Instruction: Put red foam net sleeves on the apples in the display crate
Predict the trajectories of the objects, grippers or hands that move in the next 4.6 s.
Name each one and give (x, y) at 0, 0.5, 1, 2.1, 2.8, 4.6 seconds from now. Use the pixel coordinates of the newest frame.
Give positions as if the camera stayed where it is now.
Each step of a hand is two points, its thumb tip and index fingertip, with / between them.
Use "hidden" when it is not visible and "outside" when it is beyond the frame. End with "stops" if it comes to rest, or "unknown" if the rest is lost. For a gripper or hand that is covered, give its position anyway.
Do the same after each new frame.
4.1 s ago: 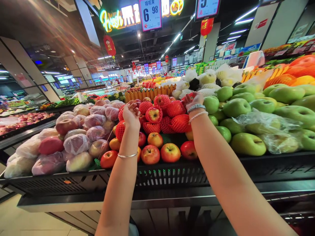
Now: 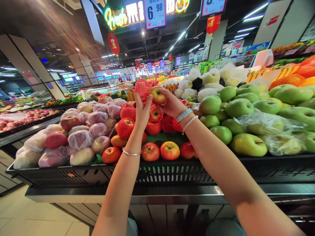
red foam net sleeve: hidden (140, 101) hidden (152, 102) (150, 95) (155, 99)
red-yellow apple: (158, 95) (173, 83) (166, 92) (170, 90) (178, 82) hidden
right hand: (157, 90)/(155, 91) (181, 77)/(169, 81) (171, 85)/(157, 91) (178, 80)/(164, 84) (188, 76)/(172, 79) unknown

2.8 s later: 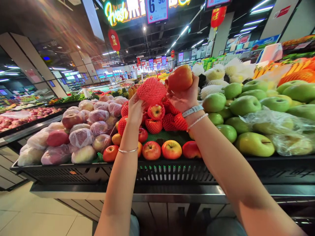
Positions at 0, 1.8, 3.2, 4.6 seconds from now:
red foam net sleeve: (151, 92) (156, 97) (152, 100) (155, 94)
red-yellow apple: (180, 79) hidden (153, 100) (155, 94)
left hand: (146, 96)/(145, 91) (162, 104)/(155, 94) (159, 96)/(152, 85) (148, 90)/(146, 86)

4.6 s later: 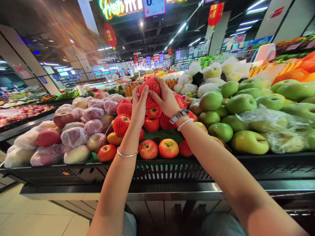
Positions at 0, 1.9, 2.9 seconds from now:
left hand: (145, 88)/(143, 84) (143, 94)/(150, 86) (170, 95)/(139, 79)
right hand: (148, 92)/(150, 81) (171, 73)/(155, 81) (161, 84)/(156, 85)

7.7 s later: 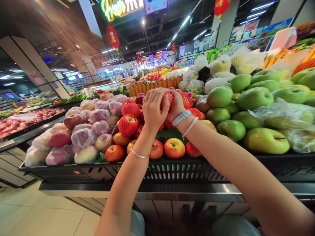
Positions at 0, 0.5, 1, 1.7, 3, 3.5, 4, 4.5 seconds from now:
red foam net sleeve: (167, 100) (166, 101) (164, 100) (166, 100) (165, 101) (166, 100) (164, 96) (153, 104)
red-yellow apple: (166, 100) (165, 101) (164, 100) (166, 100) (165, 101) (165, 100) (164, 96) (153, 104)
left hand: (168, 97)/(171, 92) (168, 95)/(172, 90) (167, 95)/(167, 91) (165, 92)/(166, 91) (172, 103)/(169, 95) (168, 98)/(163, 84) (140, 92)/(158, 89) (143, 96)/(154, 93)

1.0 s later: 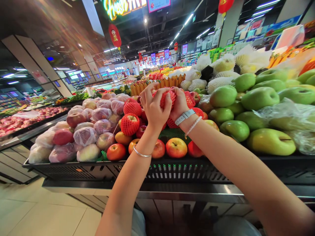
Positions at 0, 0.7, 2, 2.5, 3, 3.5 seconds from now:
red foam net sleeve: (167, 99) (168, 99) (168, 100) (168, 99) (166, 95) (155, 103)
red-yellow apple: (166, 99) (168, 99) (167, 100) (167, 99) (166, 95) (155, 103)
left hand: (170, 94)/(169, 89) (168, 91)/(168, 90) (174, 102)/(171, 94) (170, 97)/(166, 83) (142, 91)/(160, 88) (145, 95)/(156, 92)

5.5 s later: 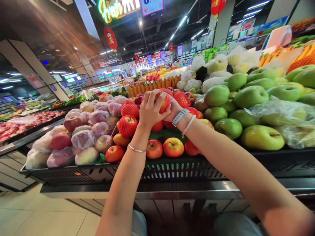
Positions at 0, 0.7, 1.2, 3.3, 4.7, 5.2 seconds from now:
left hand: (167, 104)/(165, 94) (166, 108)/(165, 97) (178, 106)/(168, 84) (167, 105)/(166, 95) (166, 107)/(166, 96) (176, 112)/(170, 84)

